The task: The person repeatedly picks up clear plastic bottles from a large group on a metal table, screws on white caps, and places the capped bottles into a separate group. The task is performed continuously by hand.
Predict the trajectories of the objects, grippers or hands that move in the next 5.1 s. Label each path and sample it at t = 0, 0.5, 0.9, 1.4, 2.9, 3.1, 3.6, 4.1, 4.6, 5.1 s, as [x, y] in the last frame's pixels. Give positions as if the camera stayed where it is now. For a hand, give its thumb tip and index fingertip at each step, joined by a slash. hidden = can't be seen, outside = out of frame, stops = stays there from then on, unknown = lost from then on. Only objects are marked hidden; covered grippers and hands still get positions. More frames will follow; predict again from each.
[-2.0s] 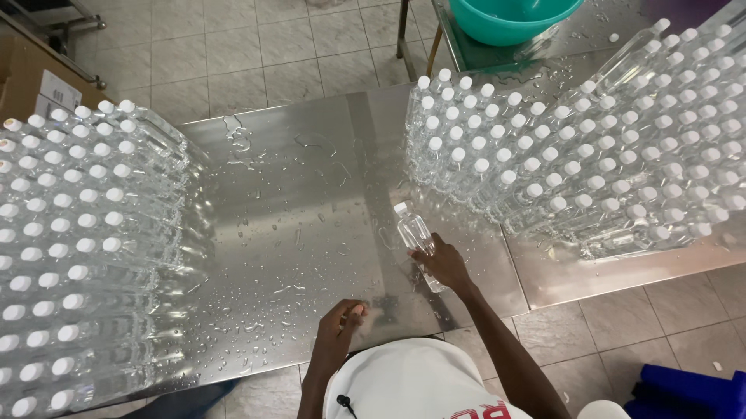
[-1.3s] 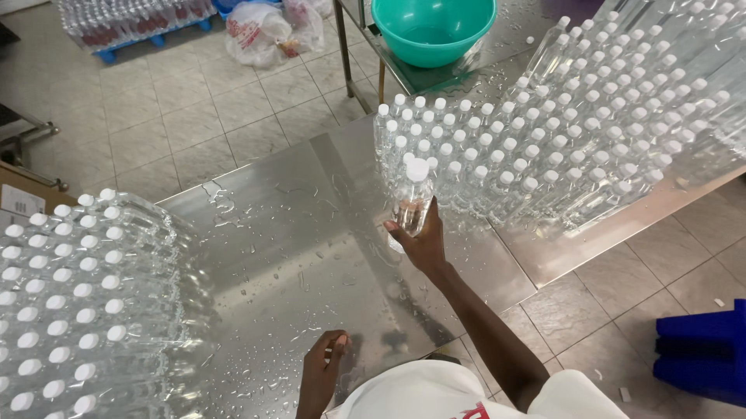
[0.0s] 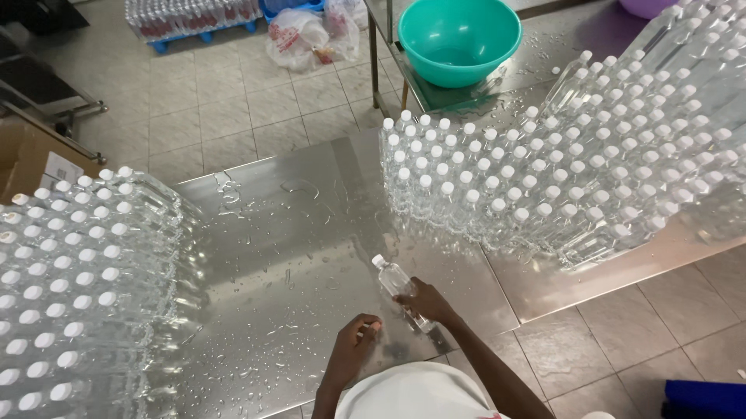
clear plastic bottle with white cap: [402, 292] [401, 286] [395, 321] [398, 329] [376, 342] [373, 343] [368, 314] [342, 344] [313, 314] [156, 342]
left hand: [378, 331]/[384, 331] [421, 309]/[399, 289] [417, 330]/[402, 316] [407, 352]/[397, 322] [391, 370]/[400, 328] [383, 372]/[397, 329] [385, 332]/[378, 301] [357, 366]/[373, 329] [333, 330]/[323, 298] [179, 324]/[143, 336]
right hand: [393, 302]/[406, 287] [403, 315]/[406, 290] [426, 328]/[404, 304] [431, 327]/[416, 314] [408, 346]/[414, 320] [402, 353]/[411, 318] [395, 281]/[417, 301] [368, 328]/[382, 319] [343, 283]/[361, 309] [328, 325]/[343, 332]

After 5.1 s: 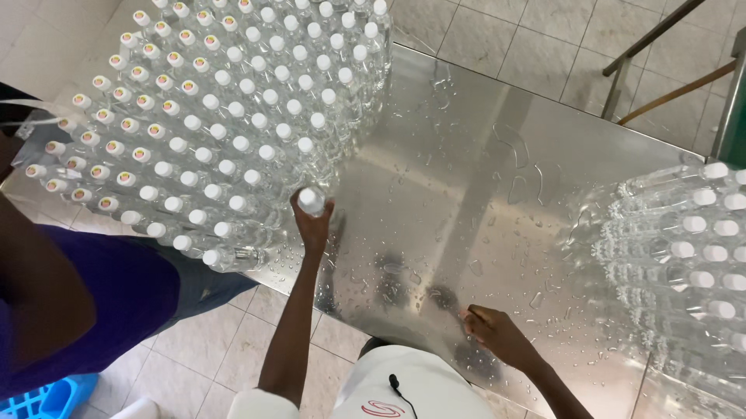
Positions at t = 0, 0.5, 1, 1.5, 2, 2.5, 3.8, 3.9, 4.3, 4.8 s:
clear plastic bottle with white cap: [312, 205] [307, 184] stops
clear plastic bottle with white cap: [725, 390] [725, 390] [725, 390] [725, 390] [736, 397] [722, 404] [490, 301] [491, 300] [493, 301] [495, 305]
left hand: [336, 202]/[303, 189] [319, 197]/[297, 192] [356, 229]/[330, 213] [505, 305]/[497, 282] [546, 350]/[538, 329] [569, 381]/[565, 364] [508, 308]/[488, 289] [508, 309]/[488, 290] [513, 310]/[490, 291] [514, 315]/[494, 294]
right hand: [468, 321]/[478, 342] [469, 338]/[478, 354] [484, 372]/[480, 365] [642, 380]/[645, 374] [696, 388]/outside [701, 394]/[728, 407] [563, 370]/[555, 350] [563, 370]/[555, 350] [568, 376]/[559, 354] [567, 381]/[558, 360]

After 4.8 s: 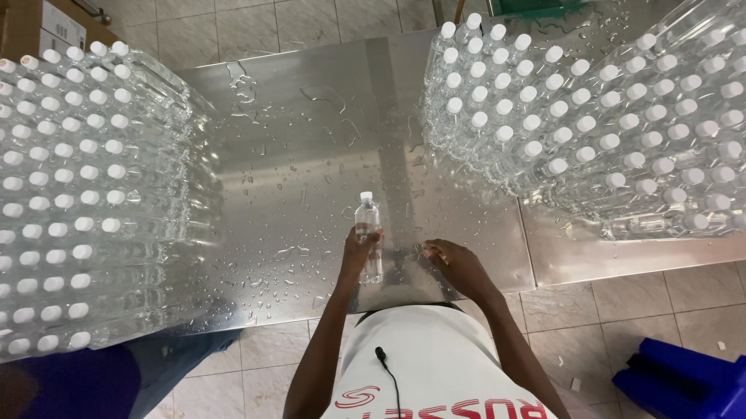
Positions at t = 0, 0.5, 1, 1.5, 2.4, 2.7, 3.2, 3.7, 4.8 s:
clear plastic bottle with white cap: [368, 236] [357, 220] [387, 252] [406, 271] [408, 287] [407, 285] [396, 274] [392, 293] [181, 265]
left hand: [386, 236]/[373, 228] [386, 244]/[355, 208] [400, 278]/[389, 235] [407, 294]/[410, 254] [413, 317]/[417, 274] [421, 314]/[421, 272] [412, 292]/[403, 259] [415, 312]/[408, 269] [205, 248]/[162, 263]
right hand: [431, 262]/[424, 250] [427, 260]/[420, 249] [419, 262]/[411, 238] [434, 256]/[456, 281] [437, 301]/[442, 272] [433, 268]/[448, 272] [427, 250]/[439, 262] [421, 262]/[436, 269] [395, 258]/[402, 282]

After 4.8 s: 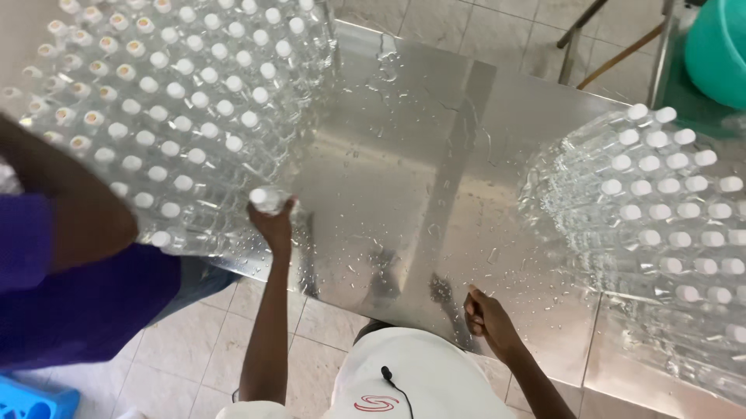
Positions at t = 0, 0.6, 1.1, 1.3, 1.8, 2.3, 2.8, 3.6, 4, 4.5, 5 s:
clear plastic bottle with white cap: [270, 203] [244, 180] stops
clear plastic bottle with white cap: [651, 291] [651, 291] [651, 291] [651, 291] [659, 298] [633, 299] [535, 309] [433, 268] [424, 260] [429, 254] [439, 249]
left hand: [297, 197]/[253, 193] [261, 178]/[225, 186] [260, 177]/[231, 187] [262, 176]/[229, 190] [365, 263]/[338, 247] [454, 283]/[437, 259] [536, 357]/[533, 296] [447, 273]/[441, 269] [439, 264]/[434, 260] [445, 272]/[435, 257] [461, 282]/[442, 241]
right hand: [475, 294]/[473, 320] [500, 293]/[495, 319] [537, 313]/[526, 339] [549, 322]/[537, 345] [659, 299]/[696, 298] [620, 300]/[663, 304] [538, 328]/[575, 284] [503, 301]/[514, 279] [493, 302]/[498, 282] [493, 306]/[494, 289] [498, 310]/[498, 292]

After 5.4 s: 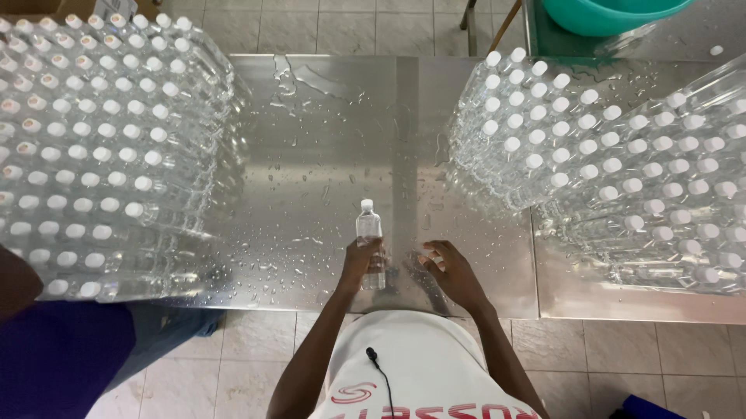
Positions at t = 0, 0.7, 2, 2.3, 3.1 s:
clear plastic bottle with white cap: [371, 243] [379, 242] [363, 257] [381, 257] [387, 300]
left hand: [384, 243]/[378, 243] [398, 262]/[382, 235] [380, 264]/[371, 255] [388, 292]/[380, 253] [384, 336]/[390, 289]
right hand: [424, 267]/[424, 254] [423, 265]/[421, 249] [414, 266]/[410, 248] [402, 264]/[398, 234] [415, 319]/[417, 282]

